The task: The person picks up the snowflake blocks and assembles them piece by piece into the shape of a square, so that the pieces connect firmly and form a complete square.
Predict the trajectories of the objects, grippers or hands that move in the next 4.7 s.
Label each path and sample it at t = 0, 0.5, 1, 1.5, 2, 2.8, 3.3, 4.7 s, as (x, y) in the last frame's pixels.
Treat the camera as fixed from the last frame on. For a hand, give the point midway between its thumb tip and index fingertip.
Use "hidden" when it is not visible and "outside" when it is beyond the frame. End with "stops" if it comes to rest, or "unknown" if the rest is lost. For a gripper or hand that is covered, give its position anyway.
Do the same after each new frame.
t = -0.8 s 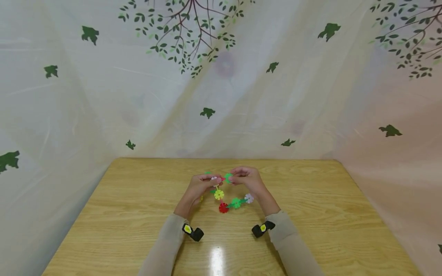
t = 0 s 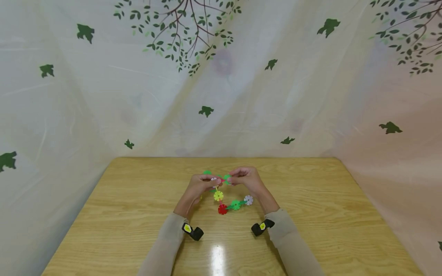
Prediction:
multicolored snowflake block assembly: (218, 196) (216, 197) (209, 198) (209, 198) (210, 197) (209, 192) (208, 191) (206, 189)
right hand: (229, 177) (228, 177) (227, 171) (219, 175) (226, 177) (231, 173) (230, 175) (227, 175)

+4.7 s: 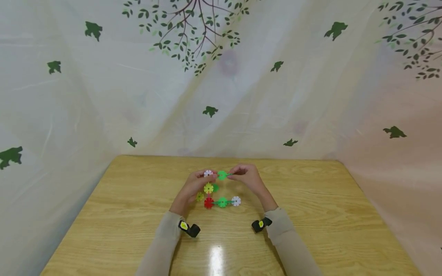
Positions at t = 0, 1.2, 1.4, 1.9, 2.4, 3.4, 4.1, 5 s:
multicolored snowflake block assembly: (209, 189) (206, 190) (207, 190) (207, 191) (206, 192) (199, 193) stops
green snowflake block: (222, 176) (219, 174) (220, 174) (220, 175) (219, 178) (212, 178) stops
green snowflake block: (230, 176) (227, 175) (227, 175) (227, 176) (225, 178) (218, 178) stops
right hand: (230, 176) (225, 176) (226, 176) (226, 178) (223, 179) (224, 178) (216, 184) (222, 186)

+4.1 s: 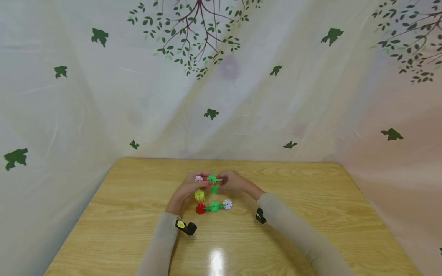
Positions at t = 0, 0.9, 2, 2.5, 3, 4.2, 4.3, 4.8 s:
green snowflake block: (215, 189) (221, 188) (231, 182) (230, 177) stops
right hand: (217, 185) (223, 188) (231, 181) (231, 175) stops

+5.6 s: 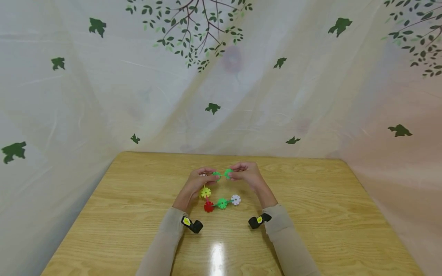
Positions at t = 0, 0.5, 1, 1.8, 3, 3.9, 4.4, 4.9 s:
multicolored snowflake block assembly: (206, 192) (203, 192) (199, 192) (185, 192) (186, 194) (198, 198) (205, 198) (210, 201)
green snowflake block: (216, 175) (214, 175) (211, 174) (197, 175) (198, 177) (204, 181) (209, 181) (209, 183)
green snowflake block: (222, 175) (221, 176) (216, 176) (203, 175) (204, 177) hidden hidden (212, 177)
green snowflake block: (228, 174) (226, 174) (222, 175) (211, 174) (211, 176) (213, 172) (218, 171) (217, 172)
yellow snowflake block: (202, 194) (202, 194) (202, 194) (202, 194) (215, 189) (226, 178) (226, 175) (224, 174)
left hand: (219, 174) (217, 174) (212, 175) (199, 175) (202, 176) (209, 175) (215, 171) (214, 173)
right hand: (230, 172) (228, 172) (223, 174) (209, 188) (216, 190) (227, 177) stops

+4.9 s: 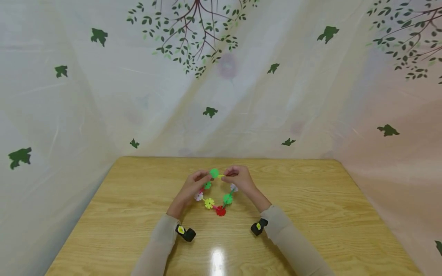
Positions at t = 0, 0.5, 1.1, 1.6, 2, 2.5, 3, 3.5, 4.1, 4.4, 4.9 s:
multicolored snowflake block assembly: (209, 203) (215, 209) (221, 209) (222, 209) (224, 209) (225, 211) (226, 210) (222, 213) (218, 217) stops
green snowflake block: (207, 185) (207, 190) (208, 194) (209, 194) (211, 194) (212, 197) (213, 196) (209, 199) (205, 202) stops
green snowflake block: (211, 179) (209, 184) (210, 187) (211, 187) (212, 187) (213, 190) (213, 189) (210, 192) (205, 195) stops
green snowflake block: (215, 174) (212, 178) (211, 180) (212, 180) (213, 180) (214, 183) (214, 182) (210, 185) (206, 188) stops
yellow snowflake block: (222, 176) (219, 179) (218, 180) (219, 180) (220, 180) (220, 183) (220, 182) (216, 185) (211, 187) stops
left hand: (212, 175) (210, 178) (209, 180) (211, 179) (211, 179) (212, 182) (212, 182) (209, 184) (204, 187) stops
right hand: (224, 176) (221, 178) (219, 180) (220, 181) (220, 181) (221, 183) (220, 183) (216, 186) (215, 181) (215, 173) (212, 169)

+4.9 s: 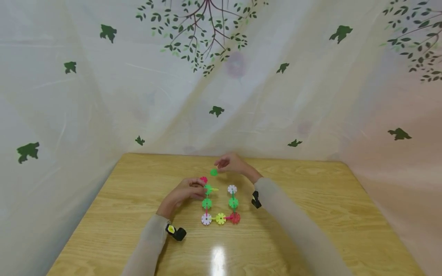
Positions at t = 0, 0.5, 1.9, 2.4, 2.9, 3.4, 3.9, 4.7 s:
multicolored snowflake block assembly: (220, 219) (219, 218) (220, 215) (222, 213) (225, 212) stops
green snowflake block: (207, 203) (206, 203) (207, 199) (209, 198) (211, 197) (212, 196) stops
green snowflake block: (208, 196) (207, 196) (208, 192) (209, 191) (212, 190) stops
green snowflake block: (209, 189) (207, 189) (209, 185) (210, 184) (212, 183) stops
yellow snowflake block: (215, 189) (214, 189) (215, 186) (217, 185) (220, 183) stops
green snowflake block: (214, 172) (214, 172) (236, 177) (235, 175) (230, 183) stops
left hand: (207, 189) (206, 188) (213, 183) (214, 183) (216, 181) (216, 180) (217, 181) (220, 181)
right hand: (217, 169) (214, 173) (236, 175) (235, 174) (230, 180) stops

